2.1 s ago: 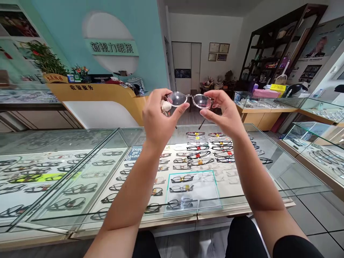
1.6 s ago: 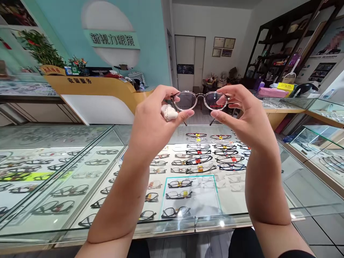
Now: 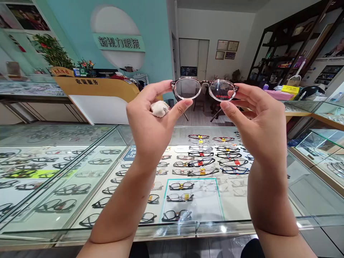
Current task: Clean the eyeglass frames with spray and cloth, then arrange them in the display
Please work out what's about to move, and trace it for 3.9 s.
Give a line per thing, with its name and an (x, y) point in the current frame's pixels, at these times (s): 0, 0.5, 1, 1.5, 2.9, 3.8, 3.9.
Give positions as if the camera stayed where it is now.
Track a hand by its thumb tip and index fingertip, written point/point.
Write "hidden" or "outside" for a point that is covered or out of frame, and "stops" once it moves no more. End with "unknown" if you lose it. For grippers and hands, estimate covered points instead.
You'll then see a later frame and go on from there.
white cleaning cloth: (160, 109) (163, 110) (165, 112) (165, 112) (167, 113) (172, 113) (172, 113)
left hand: (195, 97)/(175, 83) (199, 99)/(181, 89) (198, 100)/(182, 91) (199, 102)/(183, 89) (198, 105)/(181, 85) (199, 100)/(177, 80) (199, 99)/(177, 80)
right hand: (223, 104)/(225, 85) (223, 105)/(224, 87) (225, 105)/(219, 96) (223, 105)/(218, 98) (228, 105)/(231, 81) (227, 102)/(236, 69) (227, 103)/(237, 70)

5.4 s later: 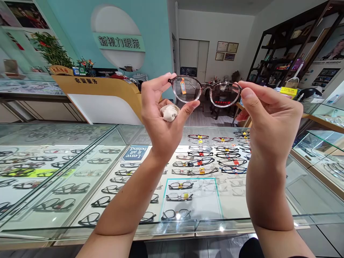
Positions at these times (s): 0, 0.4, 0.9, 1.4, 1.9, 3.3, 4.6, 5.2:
round clear-rimmed eyeglasses: (205, 91) (206, 91) (207, 91) (207, 92) (206, 93) (205, 136) (221, 131) (221, 138)
white cleaning cloth: (169, 113) (170, 112) (171, 113) (171, 114) (170, 114) (177, 128) (189, 140) (189, 141)
left hand: (202, 105)/(172, 75) (200, 106)/(174, 76) (200, 109)/(176, 78) (200, 109)/(176, 80) (203, 108)/(174, 81) (200, 117)/(205, 112) (202, 146)/(191, 142) (202, 146)/(191, 144)
right hand: (243, 92)/(239, 83) (241, 90)/(236, 85) (242, 89)/(239, 79) (242, 88)/(234, 87) (240, 88)/(229, 89) (209, 124)/(203, 124) (224, 132)/(222, 131) (225, 136)/(223, 133)

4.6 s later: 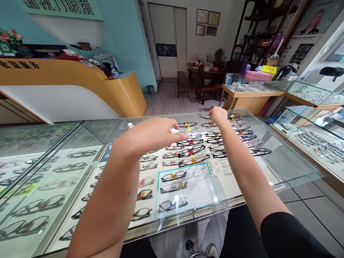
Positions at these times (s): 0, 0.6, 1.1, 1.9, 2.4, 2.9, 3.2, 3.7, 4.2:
round clear-rimmed eyeglasses: (209, 117) (209, 124) stops
white cleaning cloth: (174, 131) (174, 132) (175, 133) (154, 101) (153, 103) (151, 104) (152, 105) (157, 108) (174, 138)
dark red eyeglasses: (210, 125) hidden hidden (192, 94) (180, 88) (179, 88) (181, 85) (201, 88) (210, 113)
left hand: (190, 137)/(177, 134) (190, 137)/(177, 135) (191, 138)/(179, 135) (192, 98)/(174, 87) (196, 104)/(188, 88) (198, 103)/(190, 95) (196, 106)/(190, 94) (189, 105)/(174, 112) (185, 144)/(166, 148)
right hand: (211, 117)/(209, 116) (213, 121)/(210, 119) (214, 123)/(211, 121) (191, 95)/(195, 103) (184, 91)/(190, 105) (182, 96)/(188, 107) (184, 92)/(192, 107) (199, 93)/(203, 95) (214, 115)/(211, 114)

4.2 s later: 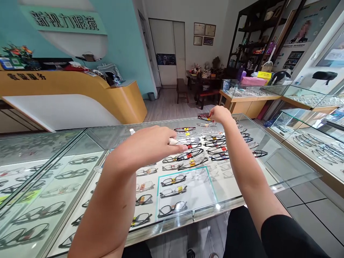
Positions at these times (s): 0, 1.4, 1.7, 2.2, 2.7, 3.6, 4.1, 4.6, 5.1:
white cleaning cloth: (173, 141) (189, 152) (192, 159) (191, 160) (174, 145) (174, 147) (191, 159) (181, 148) (170, 142)
dark red eyeglasses: (207, 118) hidden hidden (209, 128) stops
thin-framed eyeglasses with orange tag: (192, 163) (192, 163) (192, 163) (192, 163) (192, 163) (192, 163) (198, 162) (190, 155) (185, 139)
left hand: (182, 147)/(165, 150) (192, 156)/(189, 158) (197, 162)/(193, 161) (195, 162)/(194, 162) (181, 140)/(175, 150) (182, 145)/(175, 154) (194, 162)/(192, 162) (190, 149)/(187, 152) (186, 135)/(183, 139)
right hand: (212, 119)/(209, 118) (198, 118)/(205, 130) (201, 123)/(207, 136) (218, 111)/(217, 125) (215, 111)/(212, 117) (204, 112)/(205, 117) (197, 144)/(196, 133) (205, 148)/(204, 135) (197, 147)/(200, 136)

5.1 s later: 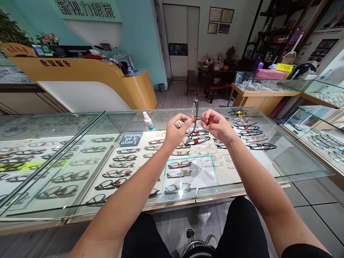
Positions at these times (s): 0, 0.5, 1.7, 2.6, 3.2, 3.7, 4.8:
left hand: (194, 118)/(190, 123) (195, 122)/(195, 123) (198, 125)/(197, 126) (195, 125)/(196, 126) (195, 125)/(195, 126) (196, 122)/(194, 123) (195, 124)/(194, 126)
right hand: (204, 130)/(208, 120) (198, 125)/(204, 124) (198, 125)/(203, 128) (196, 126)/(200, 130) (196, 125)/(201, 130) (197, 123)/(206, 122) (196, 126)/(201, 130)

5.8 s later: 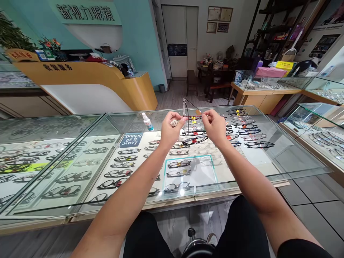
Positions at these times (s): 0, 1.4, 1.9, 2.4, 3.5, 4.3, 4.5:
white cleaning cloth: (174, 123) (174, 123) (167, 120) (176, 125) hidden (179, 130) (177, 128)
thin-framed eyeglasses with orange tag: (188, 116) (190, 115) (179, 111) (191, 117) stops
left hand: (188, 118)/(180, 119) (190, 118)/(180, 120) (180, 112)/(170, 116) (194, 120)/(186, 122) (190, 122)/(187, 125) (189, 129)/(189, 132) (188, 127)/(188, 129)
right hand: (202, 115)/(202, 119) (200, 123)/(197, 120) (193, 125)/(196, 128) (185, 128)/(186, 120) (190, 123)/(187, 128) (190, 124)/(190, 129) (192, 121)/(190, 126)

